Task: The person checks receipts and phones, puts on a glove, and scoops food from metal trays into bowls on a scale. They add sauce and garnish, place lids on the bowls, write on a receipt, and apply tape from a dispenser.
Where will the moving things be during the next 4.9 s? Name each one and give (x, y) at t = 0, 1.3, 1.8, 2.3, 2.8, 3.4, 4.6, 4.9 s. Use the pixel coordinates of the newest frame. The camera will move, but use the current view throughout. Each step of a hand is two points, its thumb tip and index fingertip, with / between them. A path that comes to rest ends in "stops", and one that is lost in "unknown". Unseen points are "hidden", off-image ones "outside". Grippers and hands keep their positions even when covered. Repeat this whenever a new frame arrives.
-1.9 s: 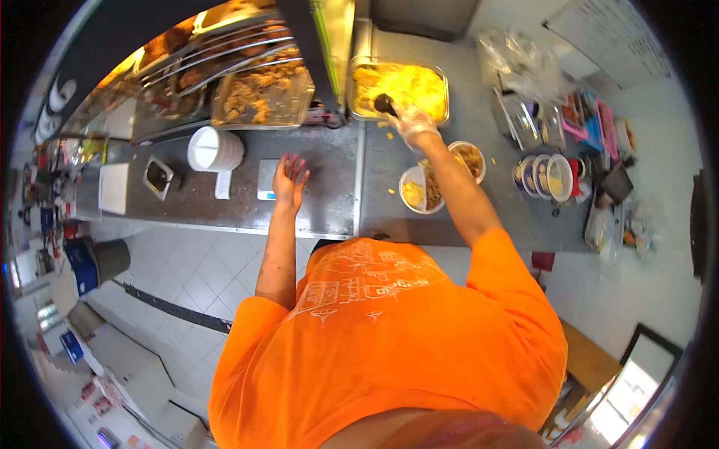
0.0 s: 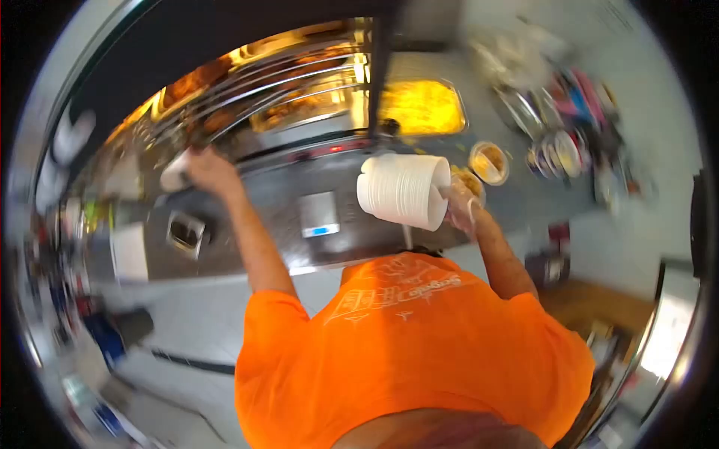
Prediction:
stack of white divided bowls: (404, 191) (564, 218) (542, 183) stops
paper receipt: (175, 172) (519, 203) (519, 216) hidden hidden (519, 217) stops
brown sauce sachet: hidden hidden hidden hidden hidden (566, 192) (462, 180) hidden
brown sauce sachet: hidden hidden hidden hidden hidden (547, 220) (461, 247) (478, 204)
left hand: (205, 148)/(204, 144) (519, 217)/(518, 206) (518, 218)/(511, 209) (499, 247)/(495, 249) (527, 232)/(525, 233) (550, 209)/(553, 202) (459, 247)/(457, 240) (485, 210)/(479, 197)
right hand: (438, 186)/(431, 188) (570, 233)/(559, 233) (576, 187)/(569, 195) (579, 97)/(578, 91) (575, 84)/(576, 80) (573, 185)/(568, 186) (462, 182)/(455, 179) (508, 196)/(501, 185)

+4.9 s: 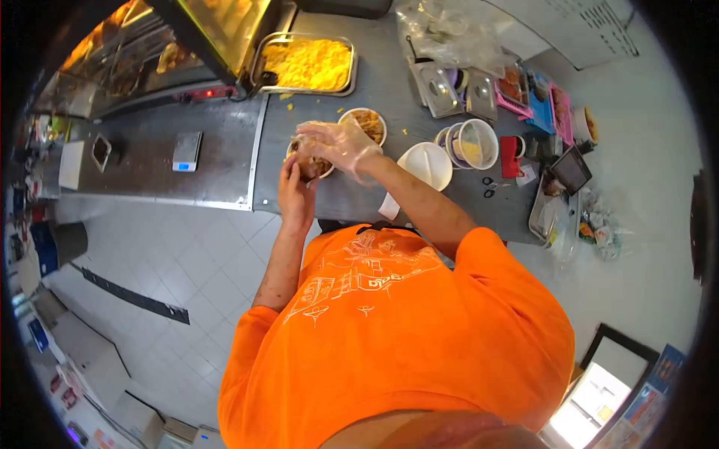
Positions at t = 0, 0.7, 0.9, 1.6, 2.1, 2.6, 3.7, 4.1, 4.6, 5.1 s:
brown sauce sachet: (307, 164) hidden hidden hidden (301, 146) hidden hidden hidden hidden hidden
green garnish sachet: hidden hidden hidden (463, 104) (367, 130) (360, 138) stops
green garnish sachet: hidden hidden hidden (443, 89) (302, 205) (308, 144) (301, 146) stops
left hand: (294, 166)/(298, 153) (430, 37)/(429, 35) (429, 30)/(428, 28) (450, 83)/(442, 87) (294, 198)/(291, 203) (300, 142)/(303, 132) (401, 234)/(402, 212) (421, 187)/(410, 191) (345, 120)/(394, 120) (447, 54)/(445, 36)
right hand: (320, 153)/(307, 136) (549, 81)/(558, 83) (534, 81)/(538, 76) (476, 100)/(478, 84) (367, 124)/(365, 118) (361, 148)/(363, 144) (437, 173)/(440, 181) (428, 161)/(439, 150) (382, 131)/(393, 108) (492, 207)/(491, 203)

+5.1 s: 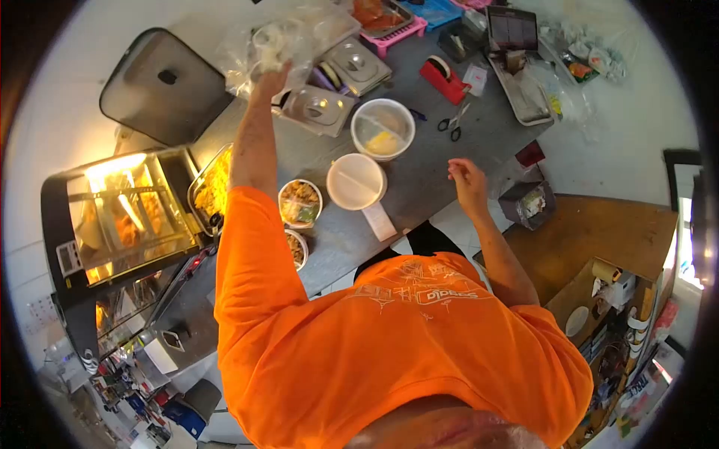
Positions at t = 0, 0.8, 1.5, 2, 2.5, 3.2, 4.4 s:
blue pen: (417, 114) (449, 161) (388, 227) (388, 220) (403, 234) (407, 236) (409, 150)
left hand: (294, 70)/(277, 58) (378, 231)/(366, 222) (379, 231)/(365, 216) (380, 230)/(366, 216) (386, 235)/(366, 217) stops
right hand: (450, 167)/(447, 162) (453, 153)/(441, 153) (381, 217)/(382, 219) (381, 213)/(382, 215) (393, 223)/(395, 228) (395, 226)/(398, 231) (432, 192)/(436, 188)

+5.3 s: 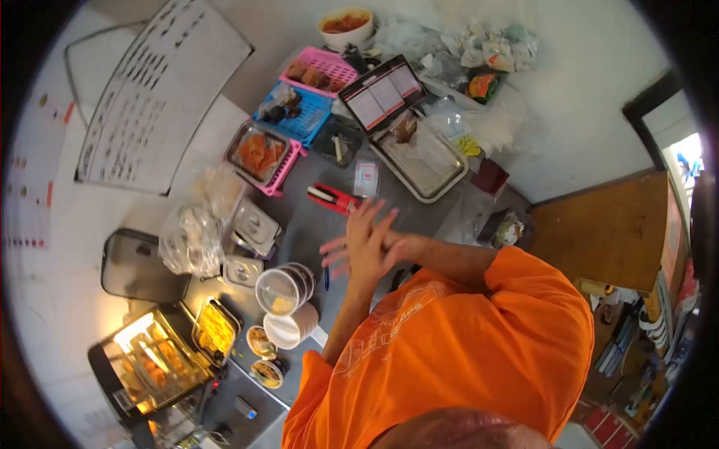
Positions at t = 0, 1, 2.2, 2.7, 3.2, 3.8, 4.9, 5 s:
clear plastic lid bag: hidden hidden hidden hidden (493, 159) (543, 223) (532, 225) (545, 209)
stack of clear plastic lids: hidden hidden hidden hidden hidden (527, 218) (485, 224) (492, 212)
left hand: (402, 247)/(390, 220) (429, 247)/(423, 236) (414, 271)/(412, 258) unknown
right hand: (368, 190)/(343, 205) (475, 221)/(478, 207) (376, 224)/(378, 213) (454, 156)/(455, 151) (480, 172)/(483, 169) (550, 253)/(547, 245) (514, 223)/(522, 224) (527, 209)/(534, 206)

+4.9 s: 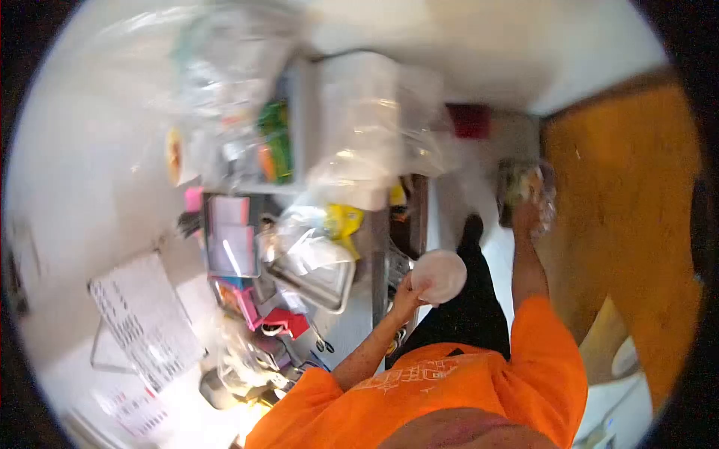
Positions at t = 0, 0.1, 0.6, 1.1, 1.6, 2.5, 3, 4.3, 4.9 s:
clear plastic lid bag: (536, 202) (533, 203) (431, 387) hidden hidden hidden hidden hidden hidden
stack of clear plastic lids: (438, 276) (432, 273) (326, 353) (227, 379) (150, 252) hidden hidden hidden hidden
clear round plastic lid: hidden hidden hidden hidden (205, 316) (206, 383) outside outside outside
clear round plastic lid: hidden hidden hidden hidden (218, 297) (218, 357) outside outside outside
left hand: (426, 281)/(422, 270) (421, 282)/(417, 268) (298, 344)/(340, 312) (241, 398)/(210, 350) (138, 265)/(145, 235) (230, 407)/(222, 404) outside outside outside
right hand: (514, 197)/(528, 188) (511, 195)/(524, 181) (299, 356)/(289, 336) (231, 388)/(236, 385) (199, 321)/(202, 320) (197, 357)/(198, 357) outside outside outside

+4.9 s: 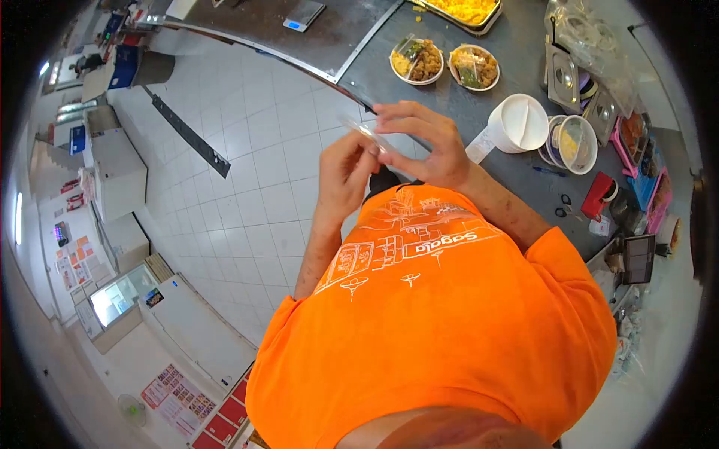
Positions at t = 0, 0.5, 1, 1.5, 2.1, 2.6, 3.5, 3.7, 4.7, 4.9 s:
clear round plastic lid: (371, 137) (306, 92) (368, 76) (396, 99) (450, 68) (409, 52) (412, 58) (415, 60) (414, 67) (416, 71)
clear round plastic lid: (368, 138) (309, 91) (371, 78) (395, 86) (354, 38) stops
left hand: (376, 153)/(380, 157) (308, 101)/(308, 105) (372, 97)/(366, 100) (395, 98)/(389, 99) (340, 45)/(341, 49) (388, 41)/(395, 40) (383, 50)/(395, 61) (392, 53)/(398, 56) (420, 78)/(418, 45) (421, 86)/(422, 46)
right hand: (386, 159)/(376, 132) (314, 104)/(318, 97) (375, 100)/(380, 92) (414, 99)/(419, 107) (488, 85)/(479, 84) (471, 35)/(437, 29) (390, 55)/(400, 39) (391, 67)/(396, 42) (422, 81)/(439, 76) (431, 84)/(436, 87)

